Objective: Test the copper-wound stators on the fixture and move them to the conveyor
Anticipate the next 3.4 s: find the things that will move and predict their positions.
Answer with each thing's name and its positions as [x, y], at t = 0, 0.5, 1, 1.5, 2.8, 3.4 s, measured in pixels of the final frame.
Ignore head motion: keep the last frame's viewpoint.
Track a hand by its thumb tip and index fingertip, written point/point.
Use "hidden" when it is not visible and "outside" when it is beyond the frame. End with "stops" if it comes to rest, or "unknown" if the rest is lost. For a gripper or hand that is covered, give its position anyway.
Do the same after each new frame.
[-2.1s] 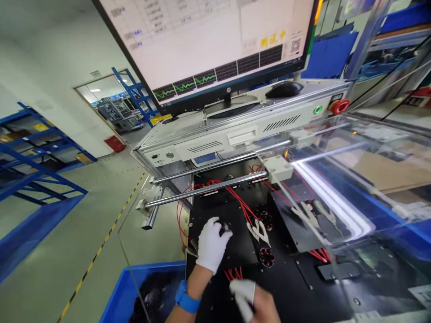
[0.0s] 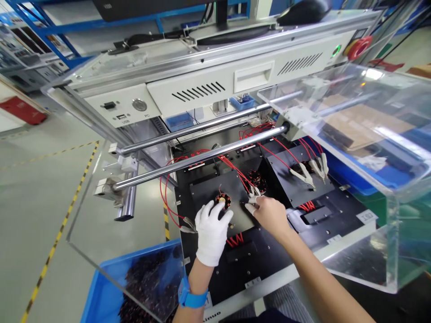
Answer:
white test clip with red leads: [188, 226] [188, 226] [188, 226] [188, 226] [188, 226] [196, 215]
white test clip with red leads: [252, 195] [246, 200] [239, 206] hidden [232, 207] hidden
white test clip with red leads: [258, 194] hidden hidden hidden [241, 203] [243, 199]
left hand: [225, 219]/[233, 214] [235, 218]/[237, 218] [235, 218]/[236, 219] [235, 218]/[236, 219] [192, 227]/[192, 224] [194, 204]/[187, 203]
right hand: [250, 205]/[252, 206] [246, 191]/[246, 193] [233, 196]/[234, 187] unknown

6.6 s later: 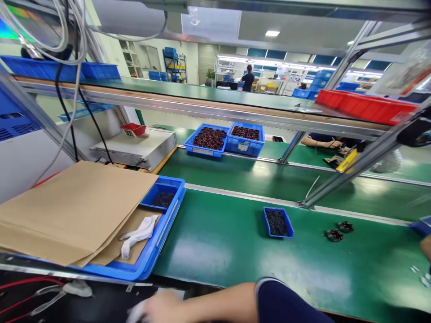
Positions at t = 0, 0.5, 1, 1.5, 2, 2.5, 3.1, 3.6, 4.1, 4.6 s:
white test clip with red leads: [75, 289] [75, 289] [53, 317] [46, 300] outside outside outside outside hidden hidden
white test clip with red leads: [84, 288] [84, 288] [72, 304] [69, 282] [90, 303] outside outside outside outside outside

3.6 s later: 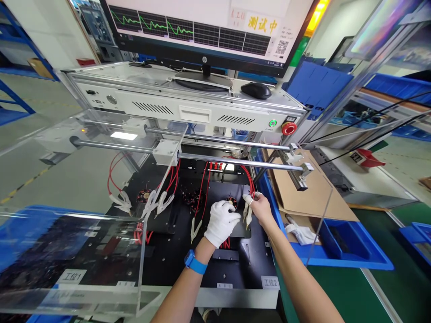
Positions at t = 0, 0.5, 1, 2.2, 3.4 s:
white test clip with red leads: [246, 211] [246, 210] [247, 202] stops
white test clip with red leads: [249, 217] [249, 218] [243, 213] [240, 213] [240, 212]
left hand: [239, 219]/[240, 218] [239, 217]/[241, 217] [235, 213]/[238, 211] [229, 211]/[231, 206] [230, 208]/[232, 204]

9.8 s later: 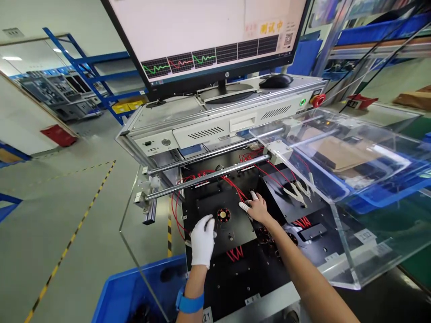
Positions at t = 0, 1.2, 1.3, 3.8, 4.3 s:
white test clip with red leads: [246, 205] [237, 214] [235, 214] hidden [222, 217]
white test clip with red leads: [255, 199] [242, 218] [242, 217] hidden [235, 213]
left hand: [210, 220]/[210, 216] [231, 227]/[233, 225] [231, 226]/[233, 224] unknown
right hand: [241, 205]/[245, 204] [234, 199]/[236, 198] [236, 199]/[236, 199] unknown

